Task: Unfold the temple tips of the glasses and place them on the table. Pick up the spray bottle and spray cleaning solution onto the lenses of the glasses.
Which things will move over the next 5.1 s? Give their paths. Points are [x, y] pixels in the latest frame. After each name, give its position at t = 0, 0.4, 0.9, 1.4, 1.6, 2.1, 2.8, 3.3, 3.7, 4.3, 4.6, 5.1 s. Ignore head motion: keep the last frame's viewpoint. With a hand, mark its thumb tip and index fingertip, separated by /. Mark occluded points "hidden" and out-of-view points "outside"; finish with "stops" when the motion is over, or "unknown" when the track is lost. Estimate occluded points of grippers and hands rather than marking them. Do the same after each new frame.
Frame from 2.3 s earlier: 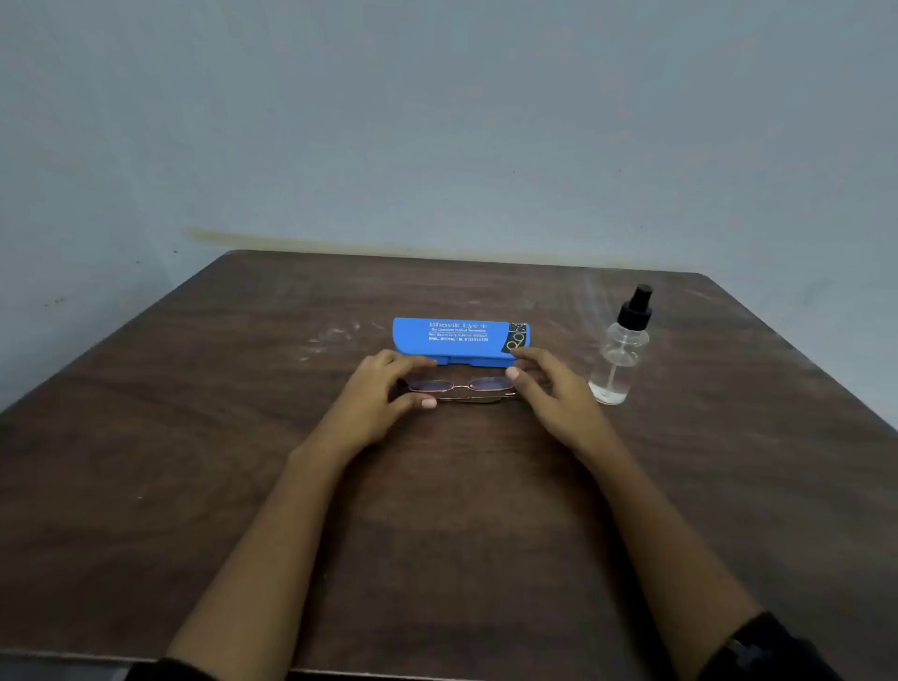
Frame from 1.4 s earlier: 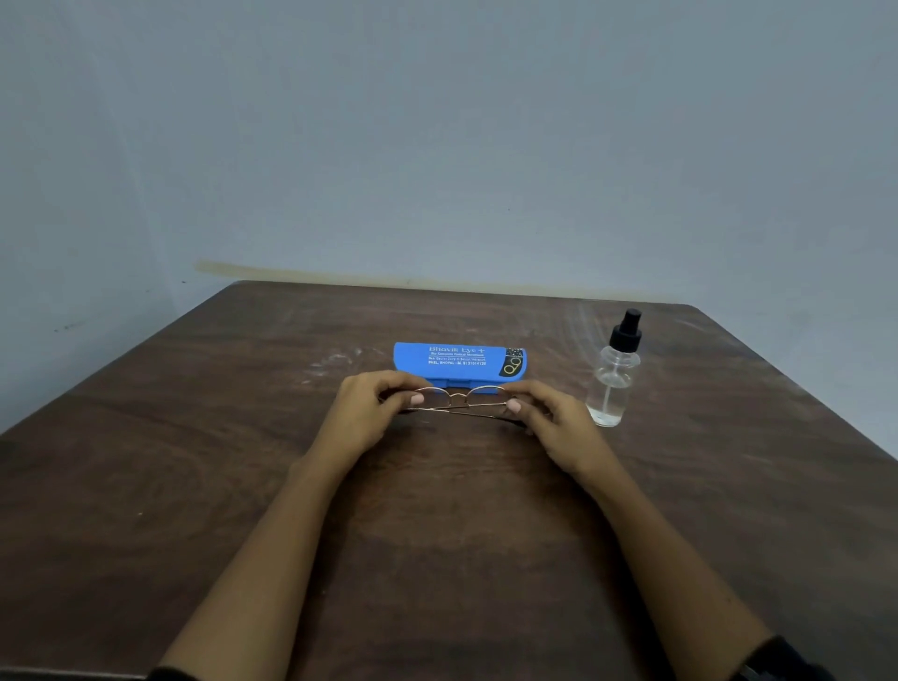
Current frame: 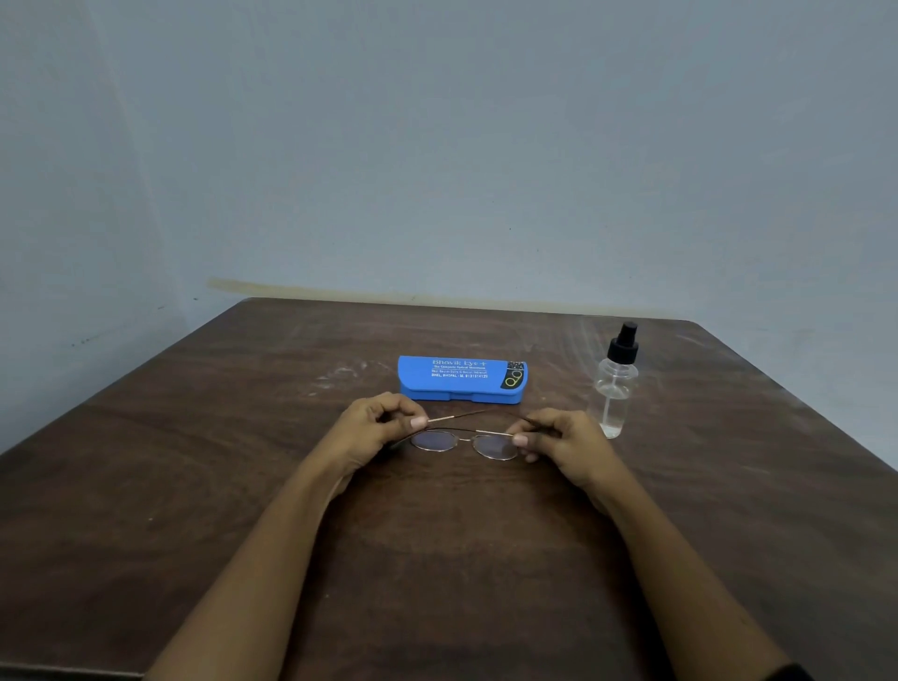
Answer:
left hand: [426, 418]/[429, 422] [425, 411]/[425, 413] [415, 408]/[419, 408] [415, 415]/[421, 409] [414, 412]/[420, 404] [410, 412]/[417, 406] [408, 426]/[411, 424] [411, 429]/[412, 420] [418, 403]/[405, 382] [527, 401]/[523, 360] [611, 426]/[628, 359] [602, 409]/[575, 363]
right hand: [513, 437]/[507, 433] [513, 435]/[506, 431] [517, 431]/[512, 429] [515, 422]/[507, 420] [515, 419]/[511, 419] [525, 411]/[528, 412] [529, 422]/[530, 420] [523, 427]/[523, 418] [547, 427]/[529, 408] [610, 418]/[594, 390] [666, 412]/[648, 386] [603, 397]/[626, 365]

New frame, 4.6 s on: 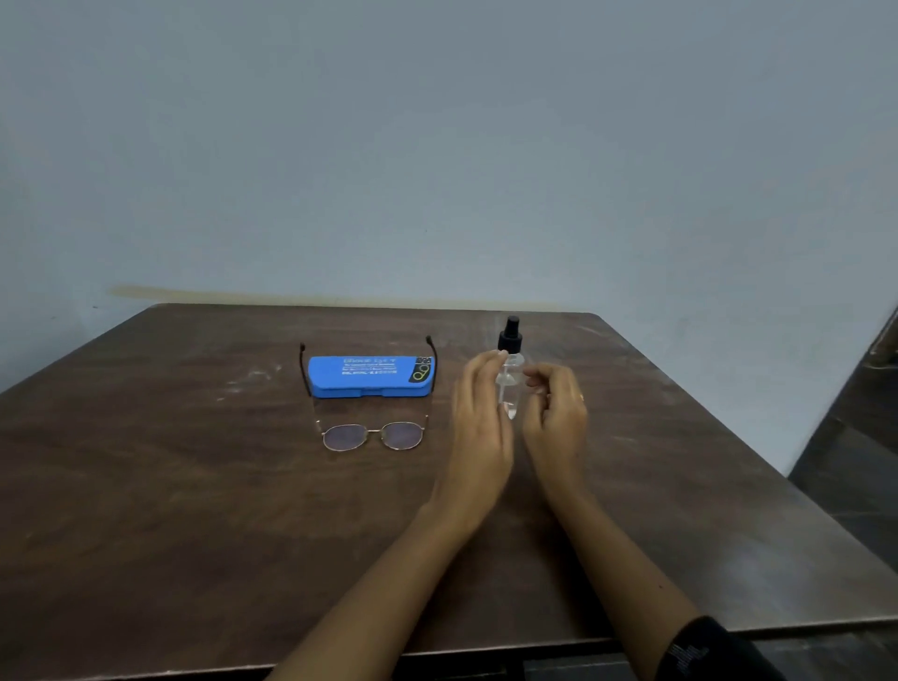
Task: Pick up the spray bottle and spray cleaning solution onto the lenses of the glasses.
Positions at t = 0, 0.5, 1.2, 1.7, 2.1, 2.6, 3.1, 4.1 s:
gold wire-frame glasses: [373, 430] [373, 430] [373, 430] [373, 430] [373, 430] [368, 430] [374, 398] [356, 386]
clear spray bottle with black nozzle: [511, 374] [511, 374] [520, 387] [476, 429] [416, 430] [393, 430] [391, 428] [377, 423]
left hand: [491, 408]/[502, 349] [496, 395]/[474, 355] [506, 411]/[508, 370] [440, 459]/[397, 422] [329, 439]/[296, 386] [314, 424]/[324, 418] [323, 393]/[324, 398] [302, 384]/[306, 389]
right hand: [539, 393]/[526, 372] [496, 384]/[517, 355] [492, 391]/[547, 330] [444, 412]/[486, 337] [386, 416]/[408, 341] [369, 416]/[381, 338] [367, 411]/[372, 348] [353, 410]/[350, 357]

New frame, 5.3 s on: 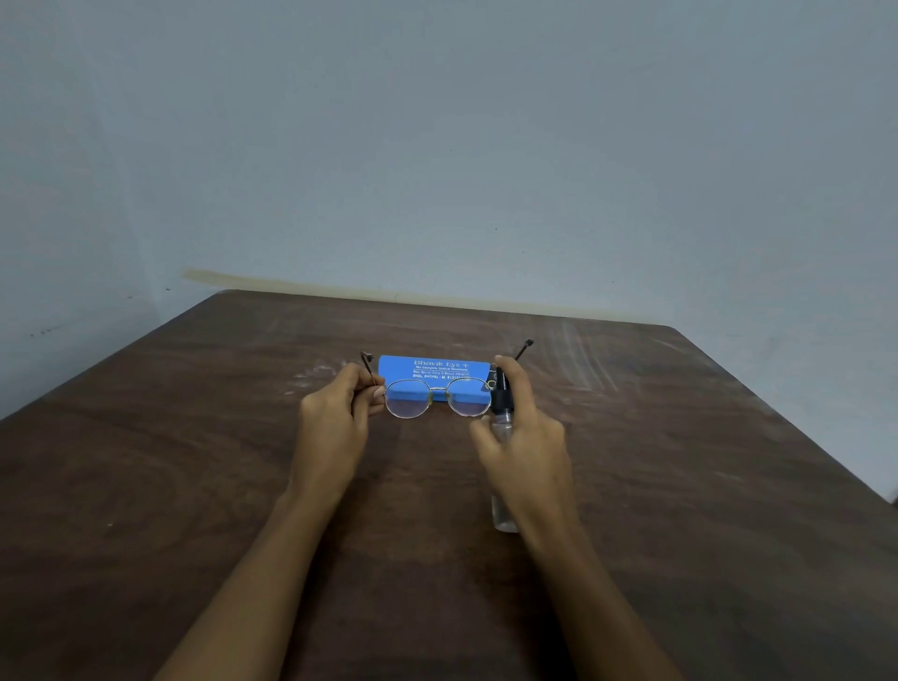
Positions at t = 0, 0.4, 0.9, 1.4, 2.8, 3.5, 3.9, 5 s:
gold wire-frame glasses: [439, 392] [438, 390] [437, 390] [437, 390] [433, 359] [437, 362] [440, 362] [446, 370]
clear spray bottle with black nozzle: [502, 440] [500, 442] [506, 441] [512, 438] [461, 441] [463, 445] [461, 448] [513, 429]
left hand: [369, 389]/[374, 392] [366, 388]/[373, 389] [364, 388]/[371, 390] [366, 382]/[378, 375] [372, 393]/[387, 386] [379, 395]/[391, 389] [382, 397]/[393, 392] [380, 400]/[393, 398]
right hand: [473, 412]/[492, 352] [477, 421]/[484, 368] [480, 421]/[489, 368] [485, 418]/[496, 351] [434, 427]/[433, 363] [435, 426]/[435, 358] [435, 431]/[433, 368] [491, 409]/[505, 345]

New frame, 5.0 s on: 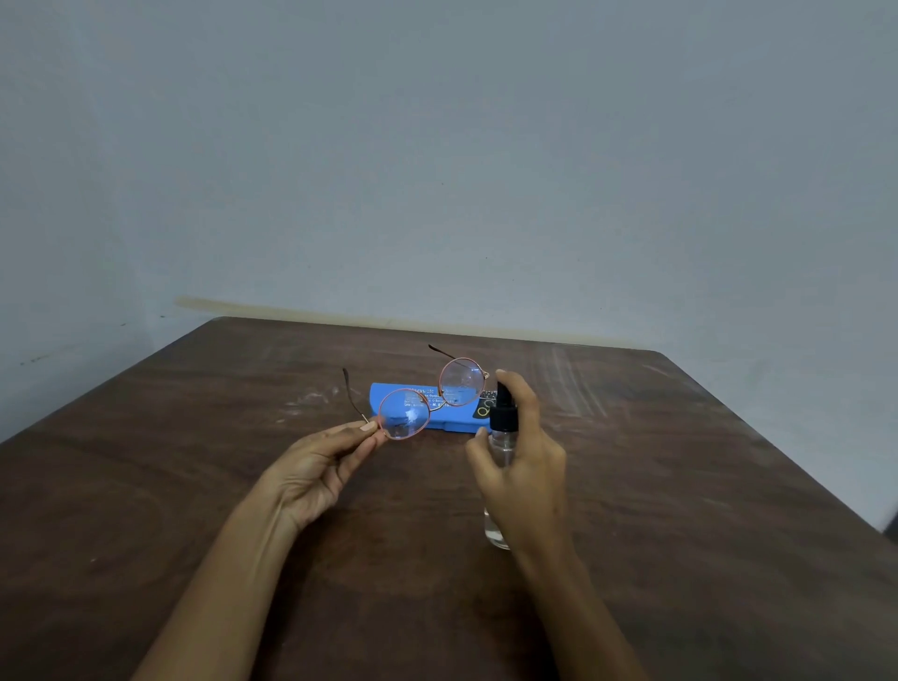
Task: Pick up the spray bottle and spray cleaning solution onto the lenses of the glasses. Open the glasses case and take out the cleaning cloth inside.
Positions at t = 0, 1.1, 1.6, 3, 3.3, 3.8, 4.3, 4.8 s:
gold wire-frame glasses: [434, 400] [438, 406] [448, 423] [452, 444] [450, 449] [451, 441] [448, 436] [447, 447]
clear spray bottle with black nozzle: [501, 458] [512, 453] [567, 411] [584, 417] stops
left hand: [370, 429]/[383, 427] [376, 435]/[392, 427] [384, 433]/[393, 416] [386, 429]/[403, 419] [385, 436]/[400, 426] [390, 454]/[391, 448] [385, 457]/[388, 444] [364, 454]/[386, 454]
right hand: [479, 438]/[491, 375] [486, 428]/[518, 364] [549, 410]/[598, 333] [527, 424]/[524, 398] [514, 442]/[506, 429] [517, 452]/[506, 440] [513, 457]/[502, 447] [509, 472]/[504, 462]

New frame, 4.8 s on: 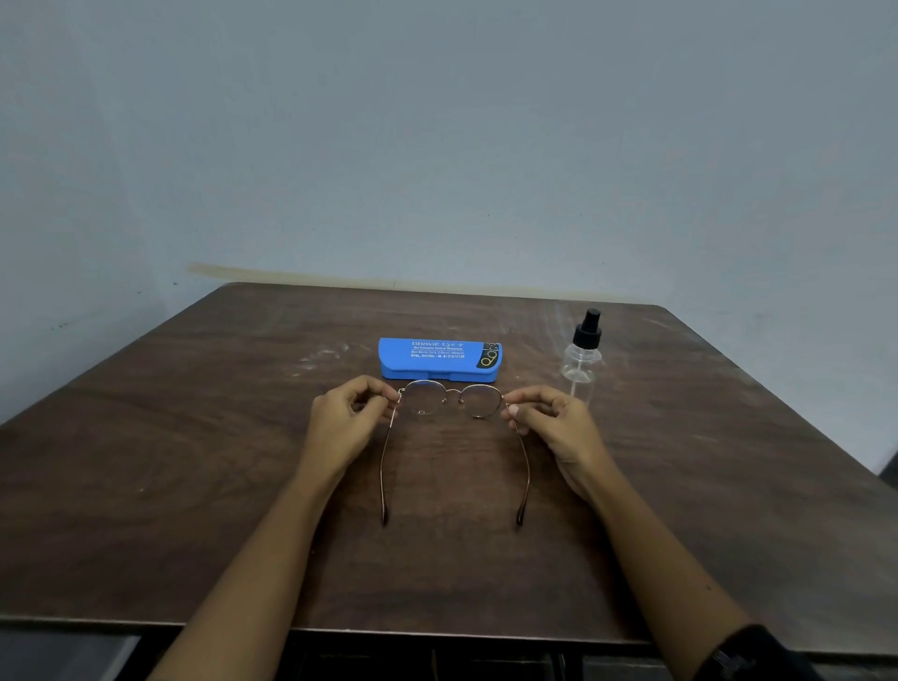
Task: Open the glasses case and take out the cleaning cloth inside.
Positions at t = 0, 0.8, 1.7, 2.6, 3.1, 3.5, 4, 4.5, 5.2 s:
blue glasses case: [441, 359] [441, 359] [441, 359] [440, 347] [439, 346] [440, 344] [441, 343] [440, 335] [439, 330]
left hand: [376, 398]/[397, 398] [373, 378]/[385, 392] [408, 366]/[385, 326] [410, 360]/[384, 320] [409, 363]/[386, 323] [409, 363]/[387, 322] [408, 370]/[388, 317] [407, 371]/[390, 327] [409, 372]/[387, 333]
right hand: [510, 413]/[506, 403] [515, 399]/[508, 396] [484, 373]/[479, 334] [453, 361]/[448, 339] [451, 360]/[463, 348] [451, 357]/[461, 346] [448, 328]/[446, 317] [461, 306]/[470, 311] [463, 305]/[489, 308]

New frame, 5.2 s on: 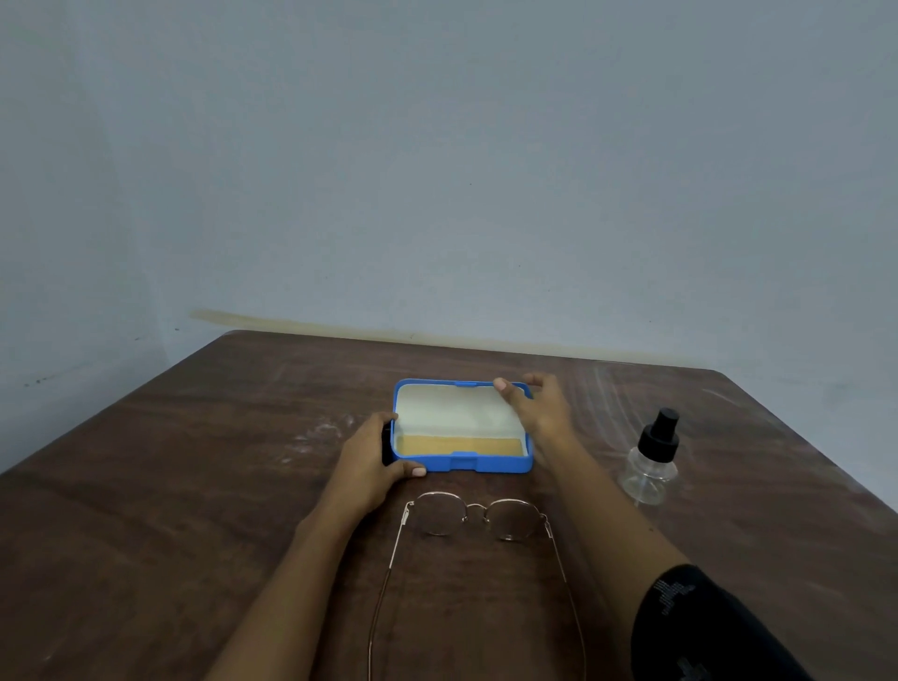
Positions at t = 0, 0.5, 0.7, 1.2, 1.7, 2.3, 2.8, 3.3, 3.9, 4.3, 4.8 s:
blue glasses case: [463, 428] [465, 436] [464, 437] [466, 436] [463, 438] [462, 440] [467, 454] stops
yellow cleaning cloth: [462, 445] [462, 445] [462, 445] [462, 445] [466, 439] [485, 414] [484, 402] [466, 404] [450, 429] [430, 434] [454, 403]
left hand: [423, 462]/[399, 408] [423, 462]/[400, 408] [422, 461]/[398, 406] [423, 465]/[398, 405] [424, 466]/[396, 406] [425, 463]/[399, 408] [396, 421]/[372, 383] [457, 417]/[458, 415] [434, 412]/[437, 413] [429, 397]/[440, 403] [434, 399]/[436, 371]
right hand: [491, 378]/[522, 379] [515, 431]/[518, 431] [519, 434]/[516, 428] [522, 425]/[520, 430] [504, 414]/[502, 413] [521, 393]/[521, 384] [509, 386]/[511, 370] [503, 383]/[506, 362] [468, 399]/[467, 381] [439, 400]/[430, 385] [463, 397]/[460, 402]

